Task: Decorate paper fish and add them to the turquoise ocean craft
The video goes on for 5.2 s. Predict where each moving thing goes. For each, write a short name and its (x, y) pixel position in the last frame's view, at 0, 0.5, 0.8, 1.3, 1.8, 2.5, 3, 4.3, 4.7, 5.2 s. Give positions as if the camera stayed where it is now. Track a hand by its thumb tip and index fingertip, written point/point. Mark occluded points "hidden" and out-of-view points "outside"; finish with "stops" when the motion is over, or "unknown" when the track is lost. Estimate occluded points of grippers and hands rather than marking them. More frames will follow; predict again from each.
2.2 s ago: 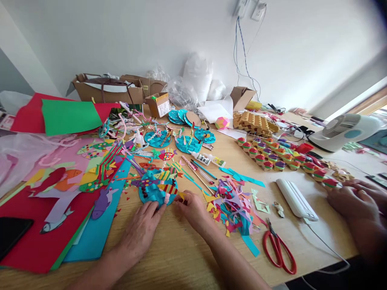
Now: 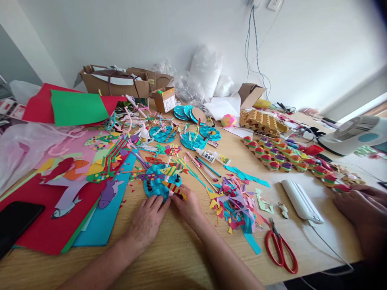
left hand: (158, 209)/(170, 199) (157, 209)/(170, 199) (159, 209)/(171, 199) (159, 207)/(170, 199) (158, 209)/(169, 200) (153, 214)/(165, 205) (157, 210)/(169, 200) (161, 209)/(170, 199) (157, 212)/(168, 203) (162, 210)/(170, 200)

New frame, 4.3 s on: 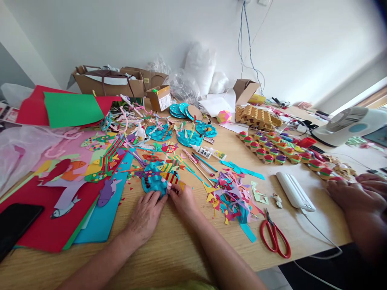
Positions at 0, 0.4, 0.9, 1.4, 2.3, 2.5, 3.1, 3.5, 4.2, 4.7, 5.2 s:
left hand: (159, 205)/(168, 195) (156, 208)/(167, 199) (160, 206)/(168, 196) (159, 206)/(167, 196) (157, 209)/(169, 199) (162, 206)/(170, 196) (161, 206)/(169, 195) (159, 209)/(165, 198) (158, 212)/(164, 203) (153, 213)/(162, 204) (146, 207)/(157, 199)
right hand: (169, 189)/(165, 192) (169, 191)/(165, 191) (170, 191)/(167, 191) (170, 191)/(168, 192) (170, 191)/(166, 192) (170, 191)/(166, 193) (170, 191)/(167, 193) (170, 192)/(166, 193) (170, 191)/(167, 192) (171, 193)/(168, 191) (181, 193)/(178, 192)

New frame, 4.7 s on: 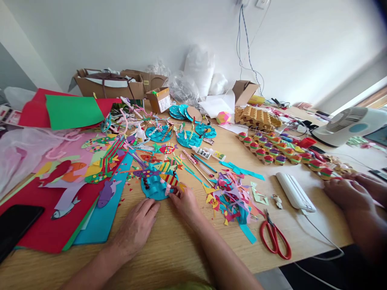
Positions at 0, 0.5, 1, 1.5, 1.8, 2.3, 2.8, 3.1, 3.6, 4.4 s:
left hand: (152, 213)/(161, 205) (145, 208)/(156, 200) (142, 199)/(153, 194) (150, 213)/(154, 215) (132, 214)/(145, 206) (84, 184)/(89, 176) (70, 169)/(74, 162) (100, 183)/(109, 173) (108, 188)/(112, 174) (130, 208)/(129, 209)
right hand: (171, 194)/(167, 192) (180, 194)/(177, 193) (189, 207)/(184, 206) (195, 214)/(190, 215) (192, 216)/(187, 218) (188, 219)/(184, 220) (190, 219)/(186, 217) (189, 219)/(186, 218) (189, 221)/(186, 219) (215, 209)/(210, 208)

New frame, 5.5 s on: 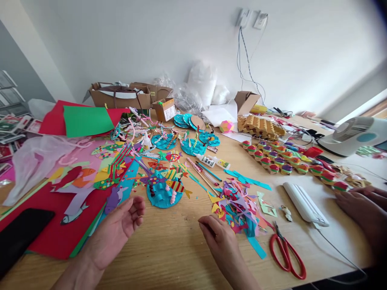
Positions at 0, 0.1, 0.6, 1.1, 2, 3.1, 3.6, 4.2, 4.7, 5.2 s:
dark purple paper fish: (113, 201) (113, 201) (113, 201) (113, 201) (113, 201) (113, 201) (114, 199) (152, 224) (165, 230) (177, 239)
left hand: (134, 204)/(139, 199) (135, 204)/(142, 198) (144, 209)/(142, 215) (152, 217)/(138, 220) (144, 207)/(144, 208) (117, 194)/(123, 185) (111, 188)/(116, 181) (147, 208)/(149, 196) (157, 219)/(161, 202) (158, 234)/(162, 229)
right hand: (203, 223)/(198, 227) (200, 223)/(195, 229) (192, 226)/(188, 230) (191, 228)/(186, 232) (192, 231)/(187, 236) (194, 233)/(189, 239) (203, 232)/(198, 237) (202, 240)/(198, 242) (168, 241)/(171, 239) (183, 231)/(180, 224)

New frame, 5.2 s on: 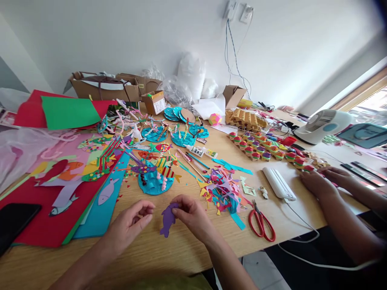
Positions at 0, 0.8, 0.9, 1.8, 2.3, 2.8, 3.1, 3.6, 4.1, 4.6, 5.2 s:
dark purple paper fish: (168, 218) (161, 212) (162, 211) (167, 216) stops
left hand: (150, 215)/(154, 212) (157, 205)/(151, 216) (155, 209)/(151, 219) (152, 226)/(165, 228) (151, 221)/(164, 223) (157, 213)/(165, 212) (157, 212)/(163, 210) (153, 209)/(160, 208) (153, 210)/(160, 210) (153, 210)/(161, 211) (150, 207)/(157, 207)
right hand: (173, 211)/(171, 206) (169, 217)/(168, 204) (171, 214)/(171, 203) (181, 213)/(174, 206) (186, 202)/(182, 201) (200, 185)/(196, 183) (205, 167)/(202, 163) (195, 153)/(196, 150) (195, 152)/(196, 150) (196, 153)/(196, 151) (201, 158)/(199, 153)

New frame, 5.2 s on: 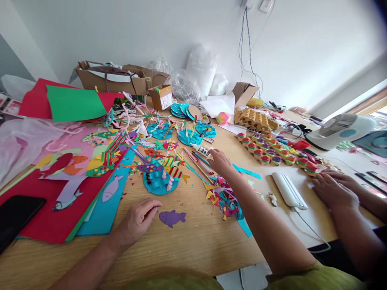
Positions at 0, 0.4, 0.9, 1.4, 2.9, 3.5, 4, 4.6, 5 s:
white glue bottle: (204, 151) (204, 151) (205, 149) (221, 193) (190, 199) (182, 199) (180, 199) (177, 201) (177, 202)
left hand: (155, 208)/(162, 208) (157, 210)/(164, 211) (158, 210)/(164, 212) (161, 217)/(169, 218) (152, 224)/(166, 226) stops
right hand: (208, 159)/(206, 153) (205, 154)/(205, 150) (206, 153)/(205, 149) (224, 200)/(221, 190) (188, 212)/(190, 203) (178, 213)/(179, 202) (174, 215)/(178, 205) (169, 216)/(176, 209) (169, 216)/(177, 209)

